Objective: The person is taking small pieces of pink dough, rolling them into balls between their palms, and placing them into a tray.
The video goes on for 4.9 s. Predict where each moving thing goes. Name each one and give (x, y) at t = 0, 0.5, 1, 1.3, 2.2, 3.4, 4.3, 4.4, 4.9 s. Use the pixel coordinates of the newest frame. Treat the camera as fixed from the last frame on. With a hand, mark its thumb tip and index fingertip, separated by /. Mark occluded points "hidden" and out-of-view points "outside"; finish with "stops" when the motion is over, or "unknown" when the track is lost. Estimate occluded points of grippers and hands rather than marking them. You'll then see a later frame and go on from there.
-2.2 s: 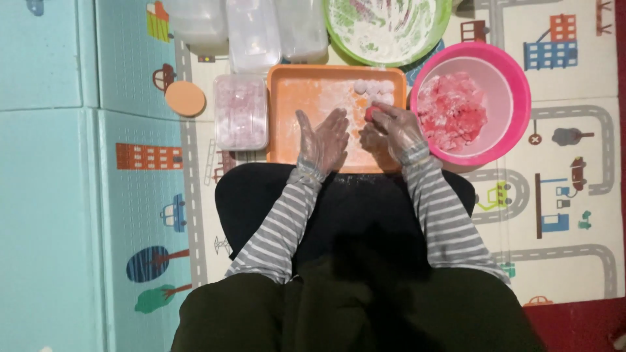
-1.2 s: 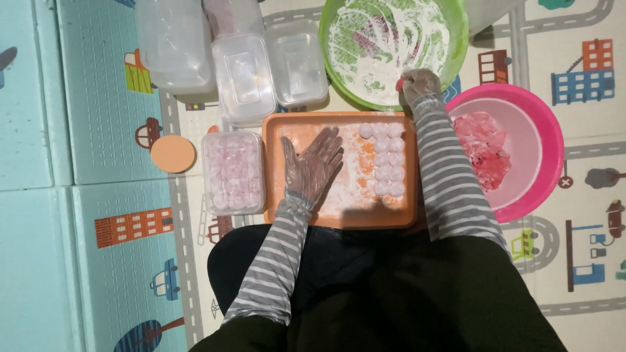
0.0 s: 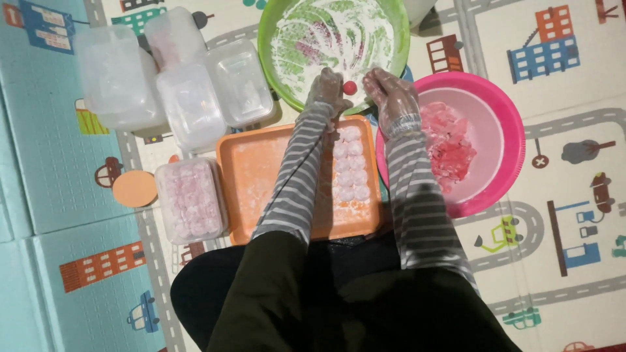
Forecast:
left hand: (350, 106)/(339, 87) (339, 91)/(338, 86) (342, 87)/(353, 79) (352, 87)/(342, 82) (357, 85)/(344, 74) (342, 101)/(337, 79) (344, 89)/(340, 94) (345, 92)/(337, 96) (343, 94)/(335, 89)

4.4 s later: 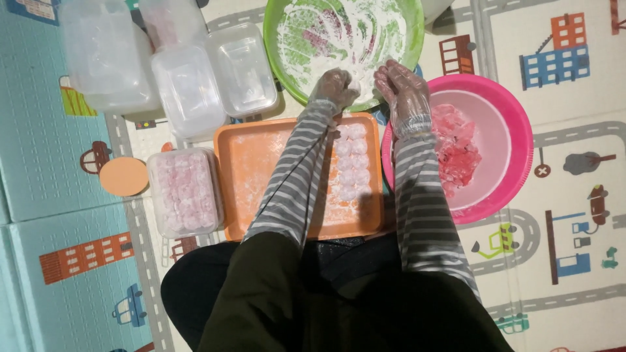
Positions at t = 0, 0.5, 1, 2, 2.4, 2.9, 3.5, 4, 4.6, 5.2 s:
small pink dough ball: hidden hidden (337, 77) (340, 79) (336, 90) (330, 106) (334, 156) (324, 157) (326, 153) (339, 159)
left hand: (355, 88)/(346, 92) (351, 90)/(343, 85) (332, 72)/(332, 72) (341, 74)/(337, 74) (336, 81)/(341, 74) (338, 110)/(327, 97) (335, 159)/(328, 147) (338, 155)/(321, 149) (336, 153)/(322, 143) (321, 103)/(321, 98)
right hand: (390, 70)/(389, 60) (389, 68)/(389, 59) (391, 68)/(390, 60) (390, 70)/(388, 63) (389, 69)/(389, 61) (397, 79)/(394, 70) (433, 112)/(431, 99) (406, 126)/(406, 115) (412, 121)/(404, 113) (402, 129)/(401, 122)

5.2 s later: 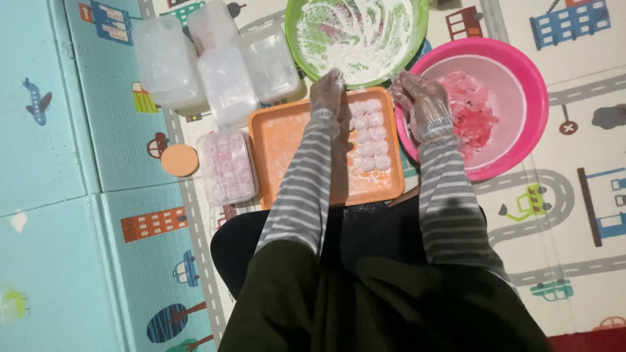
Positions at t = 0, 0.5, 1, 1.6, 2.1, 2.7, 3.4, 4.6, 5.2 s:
left hand: (337, 77)/(337, 73) (348, 54)/(346, 62) (319, 33)/(350, 54) (406, 128)/(400, 122) (455, 149)/(445, 142) (460, 149)/(460, 115) (454, 147)/(460, 136) (454, 144)/(453, 135) (464, 140)/(466, 132)
right hand: (403, 76)/(403, 73) (389, 76)/(387, 70) (352, 83)/(345, 65) (477, 131)/(480, 123) (446, 136)/(465, 119) (460, 134)/(461, 132) (455, 149)/(466, 142) (486, 143)/(482, 131) (496, 145)/(495, 133)

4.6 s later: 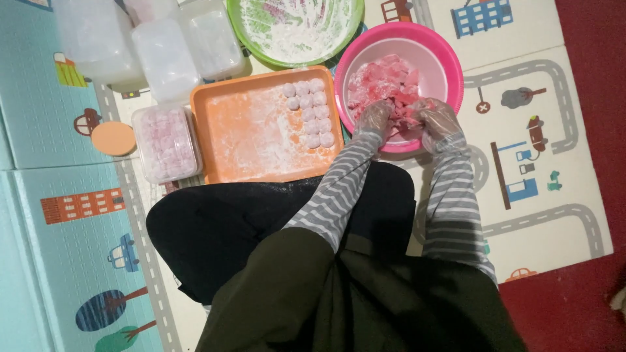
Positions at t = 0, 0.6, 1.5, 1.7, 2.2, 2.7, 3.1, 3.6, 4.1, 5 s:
stretchy pink dough piece: (403, 115) (408, 117) (416, 116) (364, 131) (286, 159) (272, 170) (281, 163) (279, 170) (279, 164) (281, 163)
left hand: (390, 124)/(389, 117) (398, 121)/(399, 113) (392, 102)/(393, 99) (361, 118)/(364, 110) (287, 171)/(285, 150) (274, 175)/(269, 155) (264, 163)/(255, 157) (277, 170)/(280, 155) (276, 168)/(270, 151) (281, 169)/(272, 152)
right hand: (410, 118)/(408, 108) (417, 117)/(416, 106) (437, 113)/(428, 99) (373, 132)/(376, 112) (296, 163)/(302, 141) (272, 184)/(273, 159) (285, 165)/(288, 157) (283, 172)/(283, 160) (285, 172)/(287, 157) (278, 173)/(280, 160)

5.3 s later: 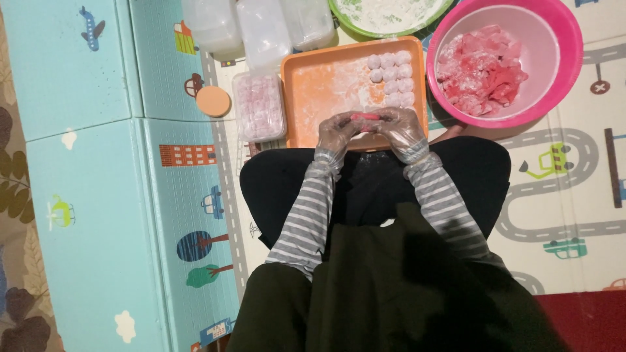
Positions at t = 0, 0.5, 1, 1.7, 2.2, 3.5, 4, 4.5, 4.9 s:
left hand: (363, 122)/(359, 111) (362, 124)/(355, 107) (355, 119)/(348, 115) (358, 119)/(352, 114) (360, 120)/(352, 110) (348, 118)/(342, 114) (364, 120)/(355, 107) (365, 120)/(360, 111) (360, 118)/(354, 112)
right hand: (364, 125)/(366, 114) (370, 120)/(373, 109) (385, 113)/(386, 102) (378, 107)/(380, 103) (366, 122)/(369, 105) (382, 107)/(388, 99) (357, 118)/(362, 96) (355, 128)/(357, 110) (369, 118)/(372, 104)

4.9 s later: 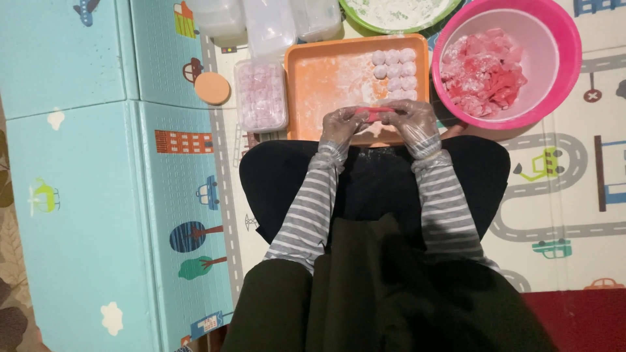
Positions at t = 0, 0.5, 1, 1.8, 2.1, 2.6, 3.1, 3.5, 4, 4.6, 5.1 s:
left hand: (367, 113)/(362, 107) (359, 113)/(353, 107) (363, 108)/(360, 106) (369, 114)/(364, 103) (367, 114)/(361, 108) (358, 112)/(349, 112) (360, 114)/(353, 109) (364, 104)/(360, 100) (369, 115)/(362, 103) (352, 113)/(349, 110) (345, 116)/(342, 113)
right hand: (380, 113)/(383, 99) (389, 109)/(396, 96) (386, 104)/(390, 95) (361, 120)/(365, 101) (371, 117)/(378, 101) (392, 114)/(392, 99) (394, 110)/(399, 95) (372, 124)/(374, 94) (356, 120)/(362, 100) (385, 113)/(389, 99) (391, 111)/(393, 98)

